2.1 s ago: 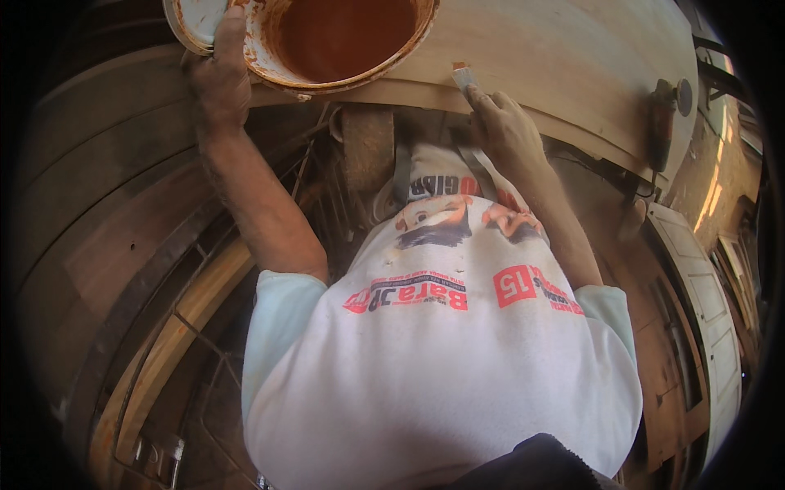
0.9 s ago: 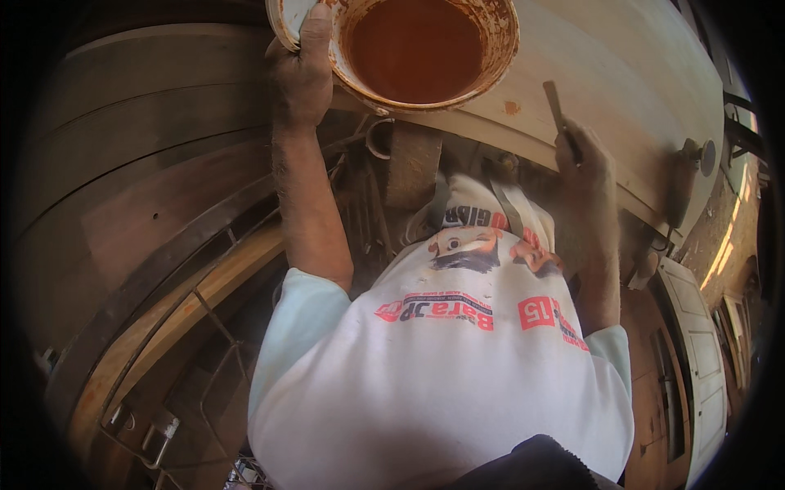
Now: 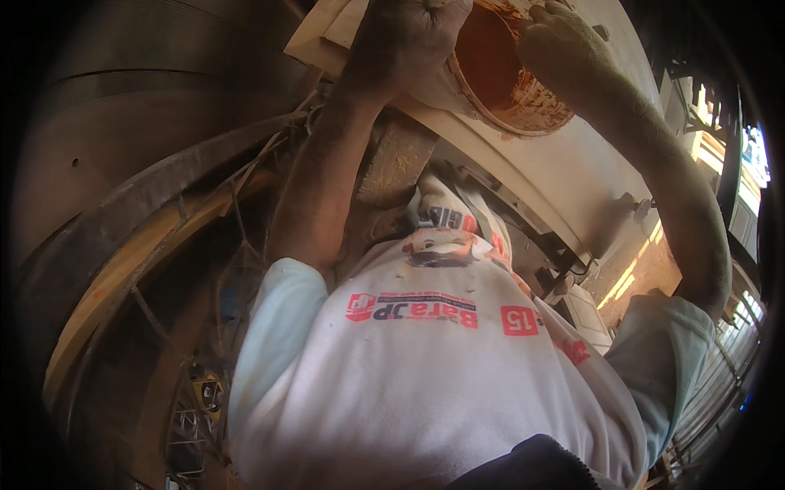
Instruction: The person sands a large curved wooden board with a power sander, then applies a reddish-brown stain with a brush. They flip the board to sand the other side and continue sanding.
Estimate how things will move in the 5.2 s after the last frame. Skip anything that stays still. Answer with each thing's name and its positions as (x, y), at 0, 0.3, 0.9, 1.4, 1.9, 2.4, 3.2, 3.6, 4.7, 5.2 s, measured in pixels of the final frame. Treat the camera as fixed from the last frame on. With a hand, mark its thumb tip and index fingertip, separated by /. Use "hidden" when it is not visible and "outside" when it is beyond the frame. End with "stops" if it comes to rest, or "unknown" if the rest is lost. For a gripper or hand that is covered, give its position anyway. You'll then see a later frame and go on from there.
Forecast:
white plastic bucket of reddish-brown filler: (503, 67) (506, 64) (503, 64) (505, 62) (481, 61) (465, 57) (474, 58) (470, 54) (453, 47) (475, 48)
round white bucket lid: outside outside (442, 4) outside outside outside outside outside outside outside
putty knife with wooden handle: hidden hidden (514, 94) (506, 77) (578, 117) (507, 140) (501, 136) (498, 135) (496, 127) (605, 128)
right hand: (541, 49)/(544, 49) (549, 70)/(548, 73) (539, 100)/(537, 103) (540, 83)/(535, 83) (599, 137)/(583, 128) (510, 158)/(510, 140) (503, 165)/(505, 141) (495, 170)/(500, 143) (486, 162)/(493, 139) (603, 152)/(604, 135)

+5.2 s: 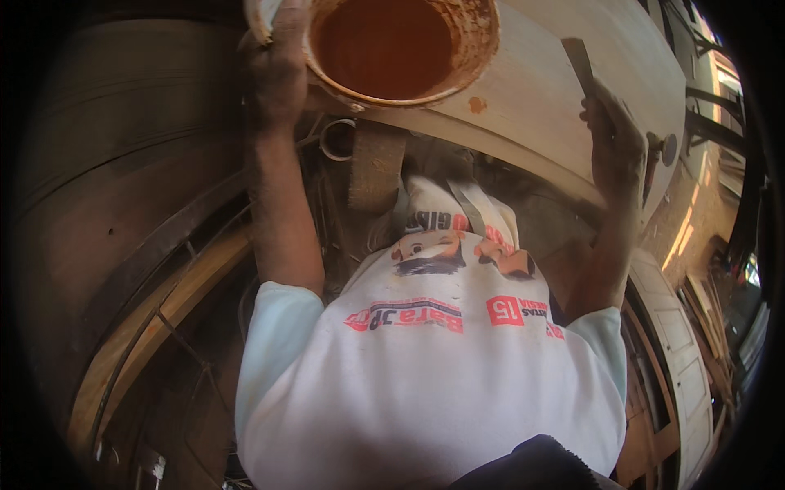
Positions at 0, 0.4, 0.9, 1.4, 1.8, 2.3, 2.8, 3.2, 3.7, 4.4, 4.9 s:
white plastic bucket of reddish-brown filler: (399, 44) (388, 58) (397, 40) (413, 42) (415, 43) (416, 38) (358, 42) (309, 46) (302, 42) stops
round white bucket lid: (261, 17) outside (302, 17) outside (351, 2) (357, 0) outside outside stops
putty knife with wooden handle: (584, 76) (545, 41) outside (444, 9) (444, 30) (443, 55) (607, 113) (580, 192) (566, 180) (565, 184) (571, 180)
left hand: (278, 12)/(278, 1) (297, 7)/outside (314, 1)/outside outside (346, 1)/outside (344, 5)/outside (255, 23)/(265, 15) (208, 33)/(229, 23) stops

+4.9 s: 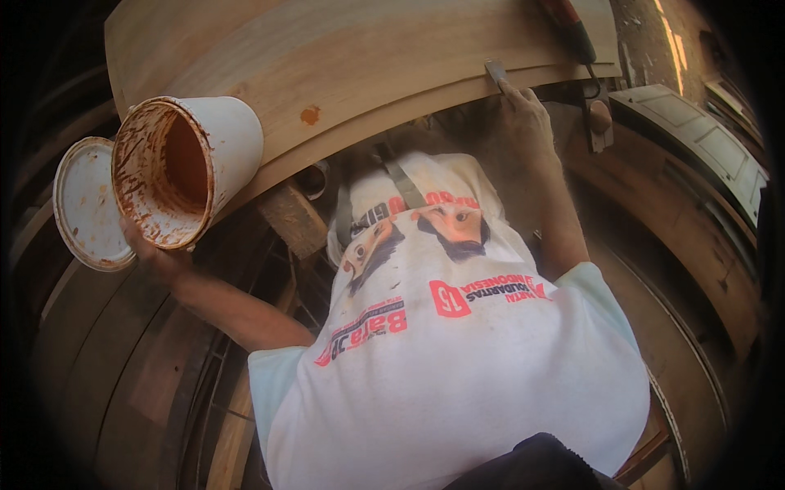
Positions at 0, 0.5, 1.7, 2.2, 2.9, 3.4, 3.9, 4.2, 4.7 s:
white plastic bucket of reddish-brown filler: (184, 167) (184, 167) (181, 170) (183, 165) (199, 167) (200, 161) (195, 163) (197, 165) (205, 173)
round white bucket lid: (91, 203) (91, 206) (90, 207) (93, 208) (106, 215) (108, 213) (103, 213) (101, 211) (124, 237)
putty knife with wooden handle: (498, 76) (499, 73) (496, 78) (462, 81) (332, 118) (355, 114) (350, 110) (344, 123) (348, 81)
left hand: (122, 224)/(135, 193) (121, 222)/(133, 192) (120, 223)/(130, 198) (123, 221)/(133, 188) (131, 213)/(137, 181) (128, 211)/(135, 177) (127, 213)/(136, 178) (127, 212)/(136, 177) (126, 211)/(130, 180)
right hand: (504, 101)/(500, 81) (506, 98)/(502, 83) (518, 100)/(505, 83) (478, 101)/(467, 78) (368, 136)/(339, 120) (391, 139)/(361, 121) (382, 135)/(355, 114) (375, 150)/(352, 128) (373, 83)/(366, 76)

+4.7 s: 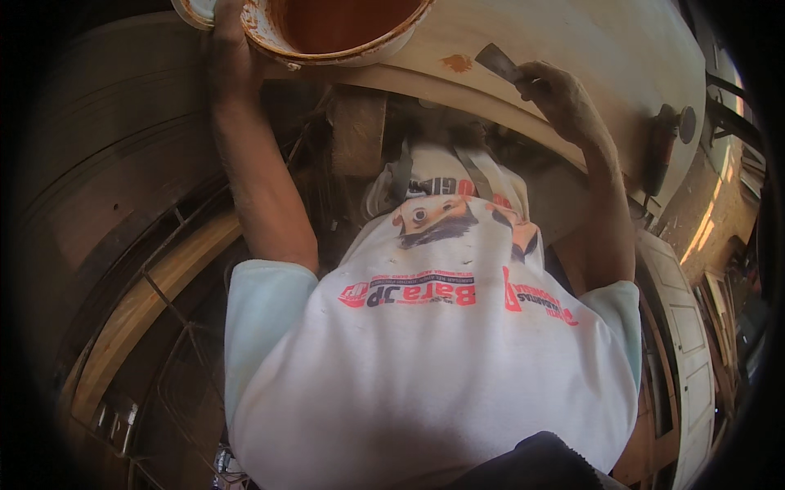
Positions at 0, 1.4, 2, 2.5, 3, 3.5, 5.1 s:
white plastic bucket of reddish-brown filler: (337, 22) (354, 39) (344, 35) outside outside outside outside
round white bucket lid: (196, 10) hidden hidden outside outside outside outside
putty knife with wooden handle: (503, 66) (463, 28) (510, 20) (466, 31) (439, 20) outside (520, 18)
right hand: (523, 85)/(517, 75) (459, 18)/(468, 8) (520, 31)/(524, 24) (503, 67)/(471, 26) (492, 14)/(478, 2) outside outside/(487, 5)

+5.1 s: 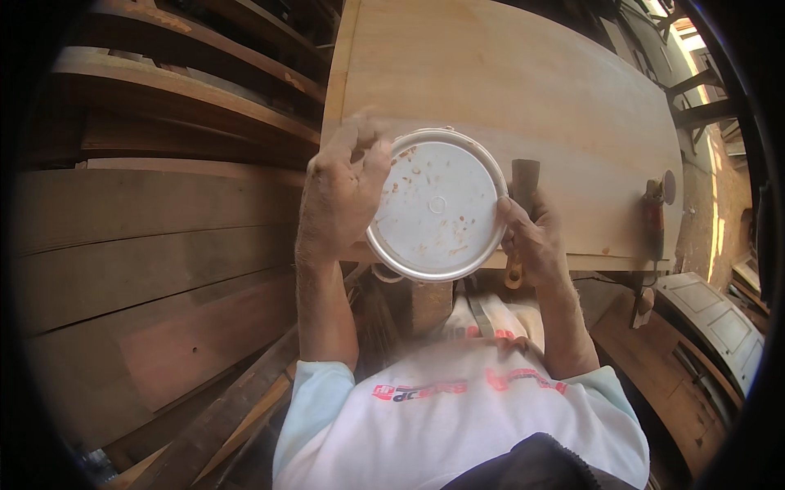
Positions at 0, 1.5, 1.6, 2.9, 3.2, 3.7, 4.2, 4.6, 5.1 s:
white plastic bucket of reddish-brown filler: (435, 211) (419, 226) (419, 226) hidden (520, 389) (510, 308) (461, 252) (450, 247) (441, 266)
round white bucket lid: (435, 205) (412, 207) (420, 211) hidden (505, 401) (508, 307) (461, 252) (446, 249) (440, 262)
putty knife with wooden handle: (522, 202) (524, 195) (528, 195) hidden (504, 409) (512, 321) (468, 258) (448, 254) (439, 262)
left hand: (380, 138)/(383, 115) (536, 226)/(518, 149) (513, 215)/(476, 132) unknown
right hand: (503, 198)/(500, 193) (517, 182)/(498, 185) (518, 185)/(499, 185) (597, 229)/(605, 202) (586, 209)/(595, 190) (598, 191)/(605, 181) (603, 202)/(611, 193) (605, 210)/(612, 200) (637, 205)/(645, 188)

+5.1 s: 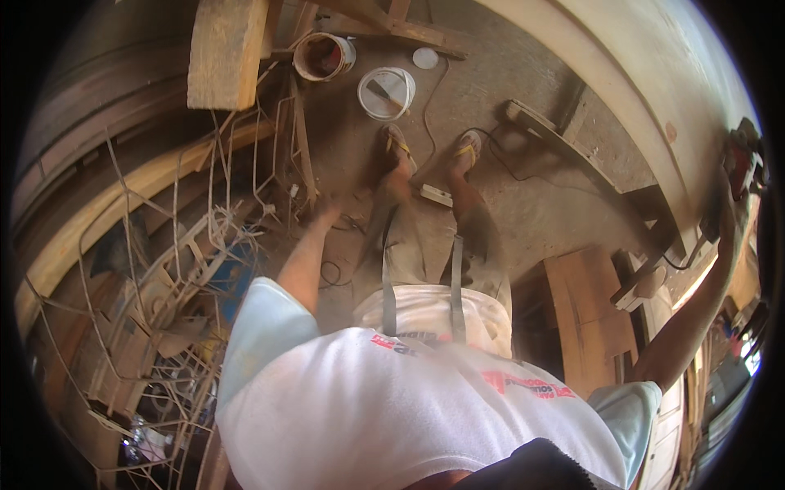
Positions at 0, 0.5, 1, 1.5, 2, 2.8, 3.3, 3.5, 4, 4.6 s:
red and black power disc sander: (736, 171) (703, 276) (392, 108) (392, 100) (379, 98) (389, 102) (389, 102) (389, 102) (389, 102) hidden
round tan sanding disc: (659, 313) (659, 313) (659, 313) (659, 313) (659, 313) (659, 313) (659, 313) (660, 315) (652, 292) (646, 285)
left hand: (342, 192)/(338, 193) (374, 197)/(366, 183) (352, 203)/(345, 193) (338, 215)/(327, 206) (339, 213)/(327, 204) (319, 239)/(316, 234) (317, 157)/(315, 142) (347, 118)/(347, 104) (363, 171)/(359, 162) (349, 180)/(344, 171)
right hand: (717, 160)/(731, 150) (685, 273)/(714, 257) (400, 135)/(408, 118) (398, 115)/(406, 96) (388, 117)/(394, 87) (497, 217)/(513, 212) (567, 256)/(578, 244) (631, 270)/(644, 276) (633, 264)/(647, 270) (643, 248)/(647, 257)

